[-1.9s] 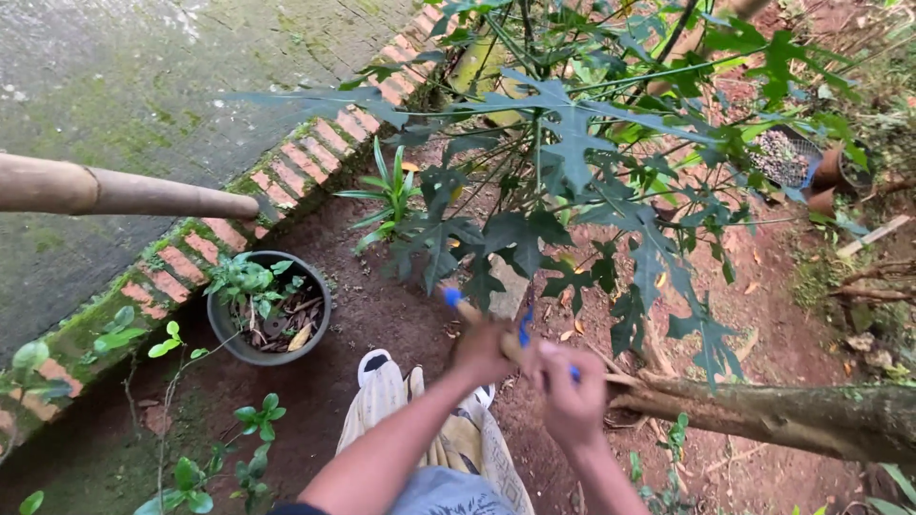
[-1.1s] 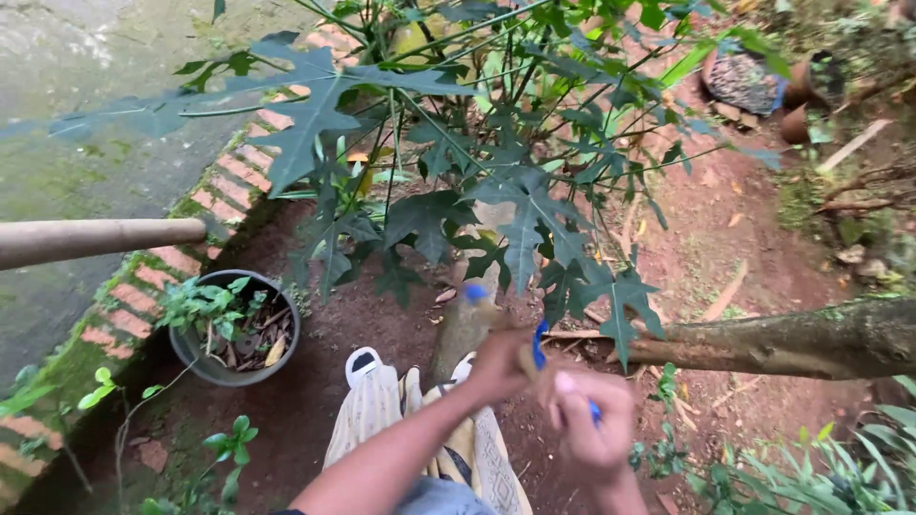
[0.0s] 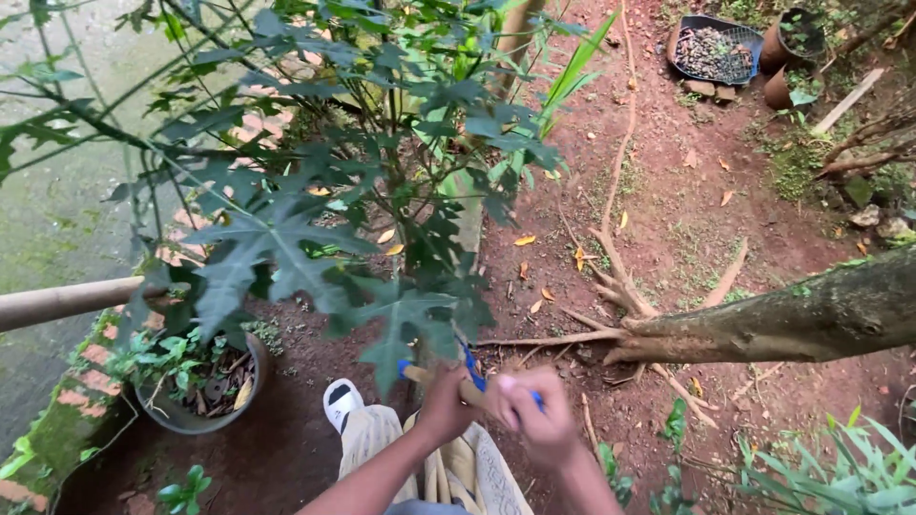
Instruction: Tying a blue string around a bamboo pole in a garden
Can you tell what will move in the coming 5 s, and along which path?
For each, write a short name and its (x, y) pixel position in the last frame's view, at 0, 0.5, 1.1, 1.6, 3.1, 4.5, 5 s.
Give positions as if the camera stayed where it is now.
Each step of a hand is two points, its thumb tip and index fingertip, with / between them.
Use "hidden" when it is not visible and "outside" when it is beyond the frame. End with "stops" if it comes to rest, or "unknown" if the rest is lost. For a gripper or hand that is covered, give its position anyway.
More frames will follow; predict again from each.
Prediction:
stick broom with bamboo handle and blue string: (461, 389) (540, 325) (604, 291) (585, 244) (571, 161) (573, 166) (571, 172)
left hand: (487, 412)/(477, 387) (552, 342)/(543, 336) (580, 326)/(589, 313) (569, 269)/(574, 262) (563, 204)/(564, 191) (581, 185)/(571, 193) (554, 180)/(550, 186)
right hand: (501, 388)/(518, 433) (606, 373)/(613, 419) (754, 320)/(732, 365) (695, 254)/(677, 290) (670, 108)/(654, 151) (724, 96)/(706, 131) (643, 125)/(642, 153)

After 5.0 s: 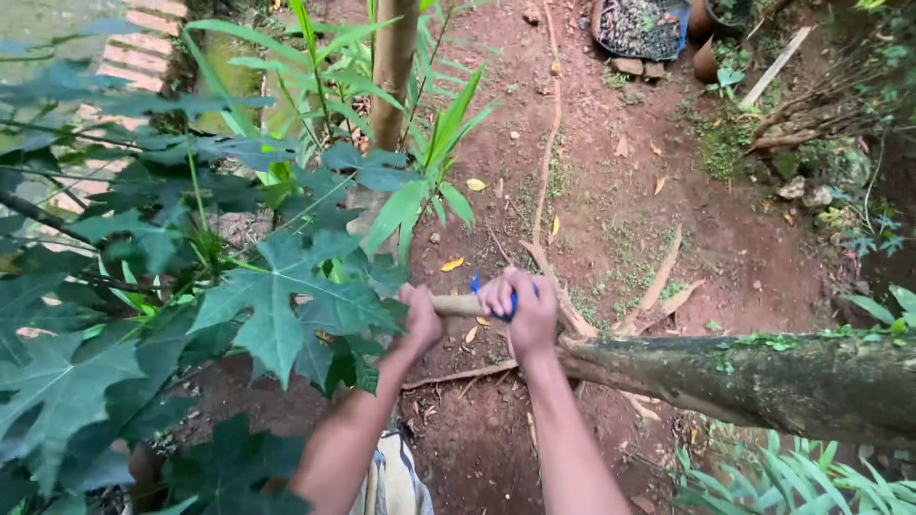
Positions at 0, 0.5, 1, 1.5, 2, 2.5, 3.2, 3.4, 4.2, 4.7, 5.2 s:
stick broom with bamboo handle and blue string: (438, 305) (448, 362) (452, 450) (378, 443) (372, 415) (410, 491) (414, 443) (405, 419) (461, 446) (467, 433) (500, 439)
left hand: (430, 289)/(428, 295) (458, 382)/(471, 347) (481, 455)/(482, 434) (401, 409)/(406, 398) (395, 388)/(403, 392) (438, 477)/(440, 449) (421, 423)/(426, 410) (407, 404)/(414, 394) (476, 428)/(473, 431) (473, 424)/(479, 420) (508, 454)/(517, 442)
right hand: (510, 267)/(509, 311) (581, 393)/(544, 436) outside outside outside outside outside (439, 484)/outside outside outside outside

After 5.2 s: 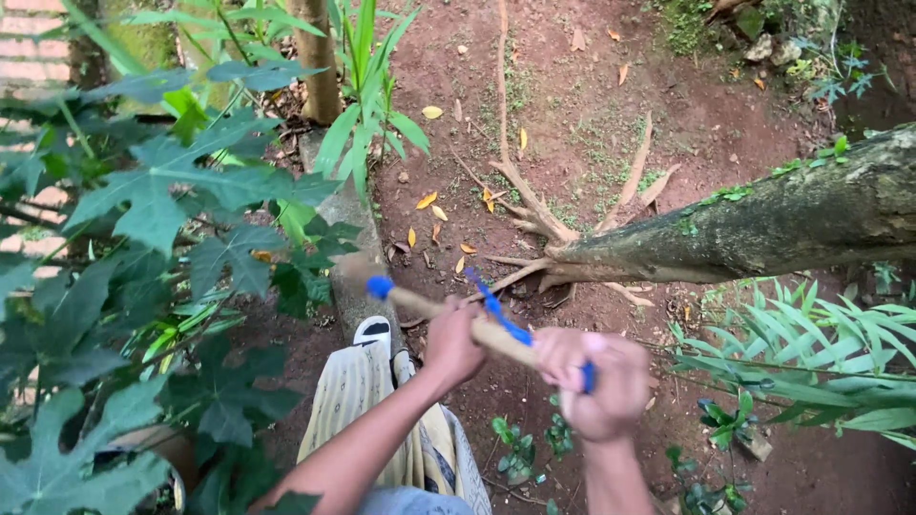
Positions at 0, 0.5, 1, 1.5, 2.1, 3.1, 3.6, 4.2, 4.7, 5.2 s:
stick broom with bamboo handle and blue string: (465, 323) (519, 290) (566, 293) (600, 224) (671, 45) outside outside outside outside (579, 84)
left hand: (486, 343)/(493, 330) (534, 318)/(534, 300) (565, 313)/(569, 304) (588, 249)/(593, 229) (656, 80)/(652, 72) outside outside outside outside (532, 115)/(541, 124)
right hand: (593, 349)/(571, 392) (623, 330)/(606, 377) (741, 317)/(688, 358) (800, 241)/(739, 285) outside/(809, 12) outside outside outside outside (617, 33)/(604, 7)

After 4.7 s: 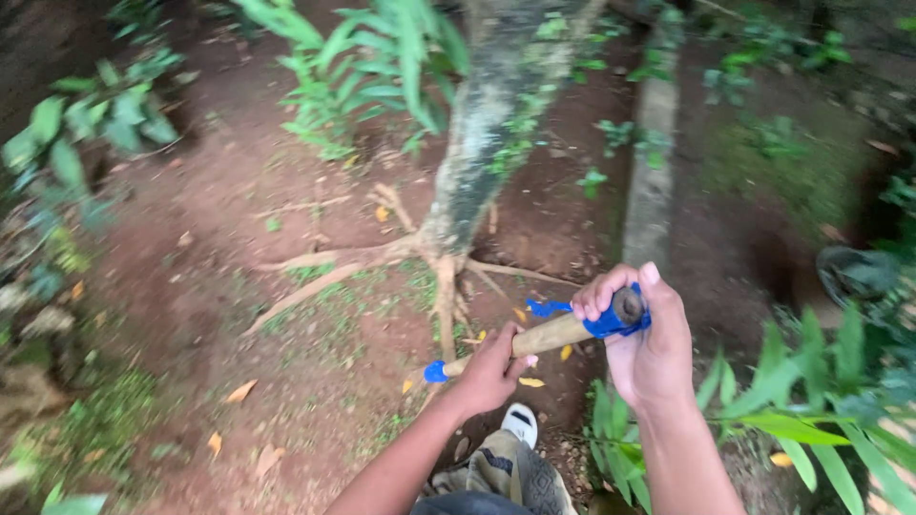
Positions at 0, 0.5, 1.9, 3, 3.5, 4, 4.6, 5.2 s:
stick broom with bamboo handle and blue string: (515, 345) (638, 278) (737, 261) (712, 281) (643, 283) (621, 275) (607, 321) (540, 388)
left hand: (529, 364)/(523, 344) (627, 302)/(624, 290) (747, 294)/(741, 301) (704, 320)/(705, 315) (650, 314)/(649, 308) (631, 301)/(630, 293) (630, 334)/(622, 347) (557, 403)/(565, 400)
right hand: (650, 265)/(601, 314) (681, 260)/(678, 287) (842, 226)/(844, 256) (824, 234)/(824, 257) (707, 261)/(724, 287) (686, 247)/(691, 266) (640, 316)/(637, 330) (624, 358)/(630, 408)

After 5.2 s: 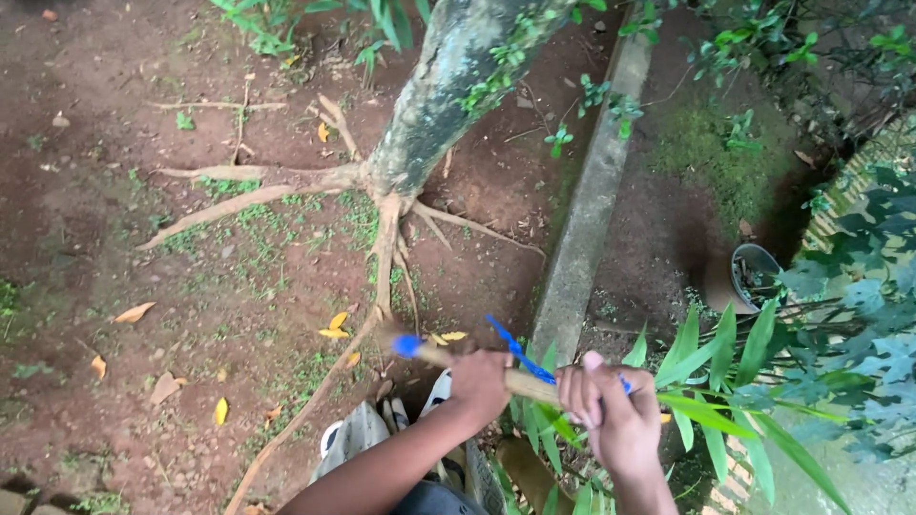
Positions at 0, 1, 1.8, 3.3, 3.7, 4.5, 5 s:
stick broom with bamboo handle and blue string: (487, 372) (489, 417) (548, 505) outside outside outside outside
left hand: (497, 380)/(505, 378) (514, 429)/(508, 411) outside/(557, 474) outside outside outside outside
right hand: (592, 365)/(590, 419) (518, 452)/(514, 474) outside outside outside outside outside

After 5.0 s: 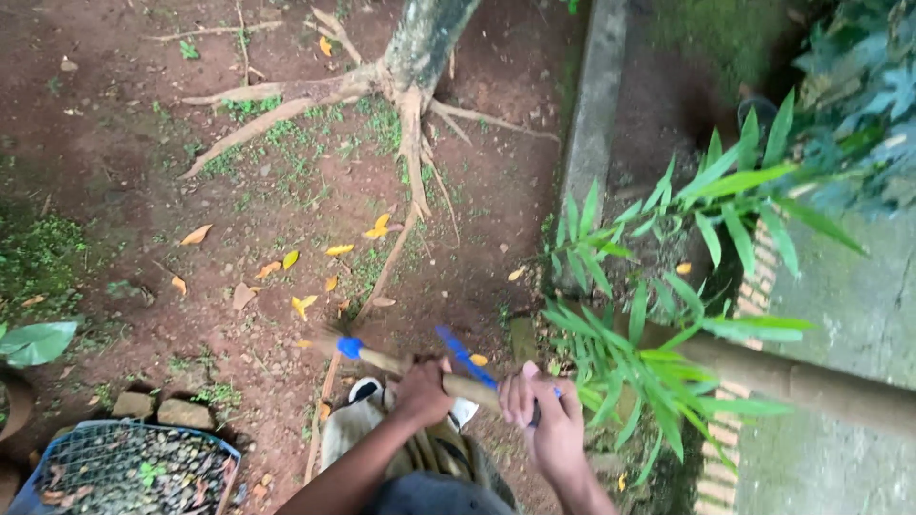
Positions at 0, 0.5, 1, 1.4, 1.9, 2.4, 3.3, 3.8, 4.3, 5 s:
stick broom with bamboo handle and blue string: (426, 376) (470, 367) (607, 339) (614, 346) (653, 349) (589, 394) (577, 376) (566, 374) (600, 424) (532, 476)
left hand: (455, 378)/(454, 388) (489, 383)/(490, 381) (606, 346)/(601, 349) (618, 356)/(619, 349) (656, 371)/(648, 362) (602, 422)/(605, 403) unknown
right hand: (531, 372)/(523, 423) (550, 393)/(538, 431) (720, 368)/(700, 409) (723, 366)/(718, 402) (728, 395)/(720, 418) (788, 435)/(776, 480) (647, 404)/(632, 458) (658, 392)/(636, 444) (736, 501)/outside outside

